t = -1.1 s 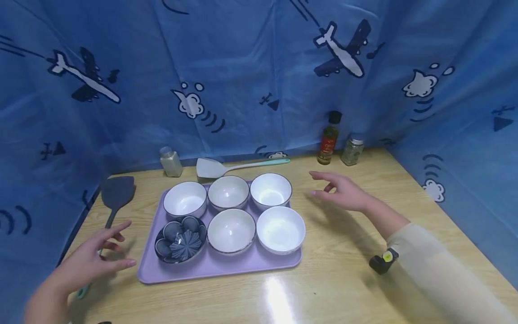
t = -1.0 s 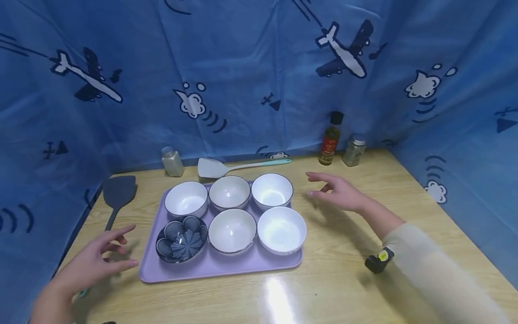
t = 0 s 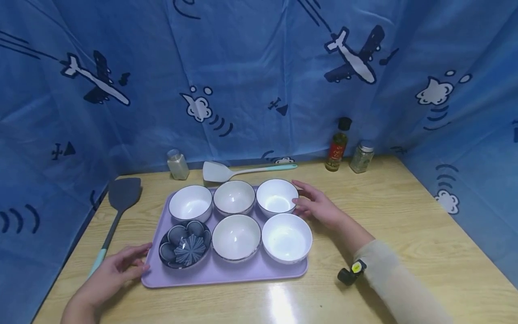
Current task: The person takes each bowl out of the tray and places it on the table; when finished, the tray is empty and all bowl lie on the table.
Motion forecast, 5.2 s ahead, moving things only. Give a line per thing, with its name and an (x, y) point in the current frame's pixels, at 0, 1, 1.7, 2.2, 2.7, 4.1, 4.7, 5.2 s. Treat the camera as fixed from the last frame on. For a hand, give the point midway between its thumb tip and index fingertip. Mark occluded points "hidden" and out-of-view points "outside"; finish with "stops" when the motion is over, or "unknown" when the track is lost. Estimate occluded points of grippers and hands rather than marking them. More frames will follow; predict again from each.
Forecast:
white bowl with dark rim: (278, 197) (278, 194) (304, 178) (309, 180) stops
right hand: (291, 189) (291, 188) (316, 174) (322, 176) (320, 178) (312, 185) (295, 213) (292, 221)

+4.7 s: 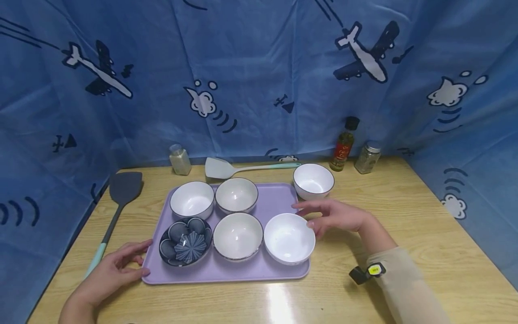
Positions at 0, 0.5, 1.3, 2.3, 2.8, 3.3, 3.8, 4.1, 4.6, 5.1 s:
wide white bowl with small pattern: (290, 239) (290, 240) (294, 233) (336, 188) (352, 172) (356, 177) (356, 181) stops
right hand: (299, 213) (295, 221) (300, 215) (344, 179) (362, 169) (366, 174) (364, 177) (363, 179) (367, 180) (373, 173)

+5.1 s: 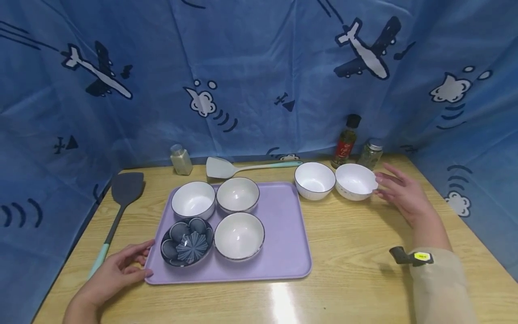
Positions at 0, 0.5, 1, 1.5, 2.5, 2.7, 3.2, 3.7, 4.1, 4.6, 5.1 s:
cream bowl with brown rim: (238, 195) (238, 195) (238, 195) (238, 195) (238, 196) (242, 195) (259, 183) (283, 196) (306, 210) (319, 218) (322, 216)
right hand: (375, 171) (338, 166) (293, 186) (266, 188) (253, 187) (256, 185) (274, 177) (296, 188) (317, 198) (329, 203) (332, 201)

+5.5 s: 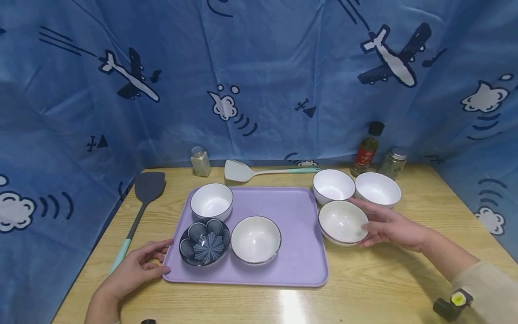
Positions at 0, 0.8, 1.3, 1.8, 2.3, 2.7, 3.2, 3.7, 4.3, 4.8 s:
cream bowl with brown rim: (256, 241) (256, 241) (256, 241) (256, 241) (256, 241) (256, 241) (256, 241) (256, 241) (268, 238) (292, 233)
right hand: (350, 210) (352, 215) (357, 210) (341, 204) (308, 206) (284, 207) (269, 220) (267, 224) (278, 221) (304, 218)

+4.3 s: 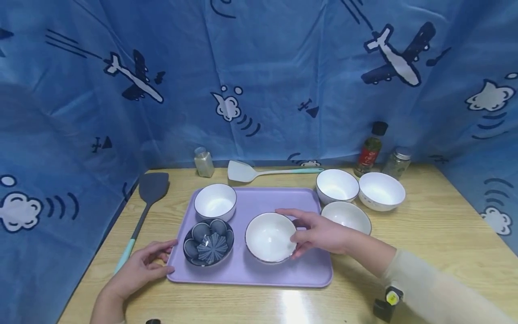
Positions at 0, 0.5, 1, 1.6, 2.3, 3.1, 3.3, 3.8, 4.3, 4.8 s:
cream bowl with brown rim: (271, 238) (296, 234) (335, 233) (386, 227) (406, 223) (399, 228) stops
right hand: (282, 222) (308, 218) (345, 218) (390, 214) (409, 209) (403, 214) (404, 215) (408, 210) (404, 201) (368, 203)

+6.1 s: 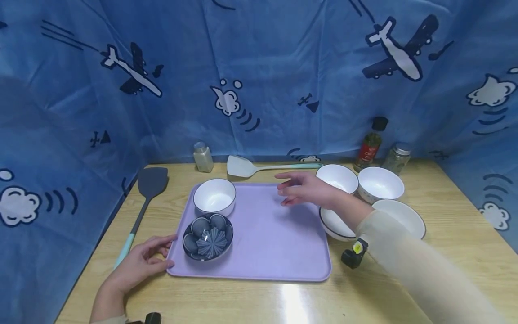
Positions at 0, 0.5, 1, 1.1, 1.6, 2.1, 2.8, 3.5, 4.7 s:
white bowl with dark rim: (215, 198) (215, 198) (215, 198) (215, 198) (214, 197) (219, 197) (240, 191) (257, 210) (331, 256)
right hand: (277, 183) (249, 186) (237, 185) (235, 186) (231, 189) (236, 189) (257, 184) (274, 199) (339, 234)

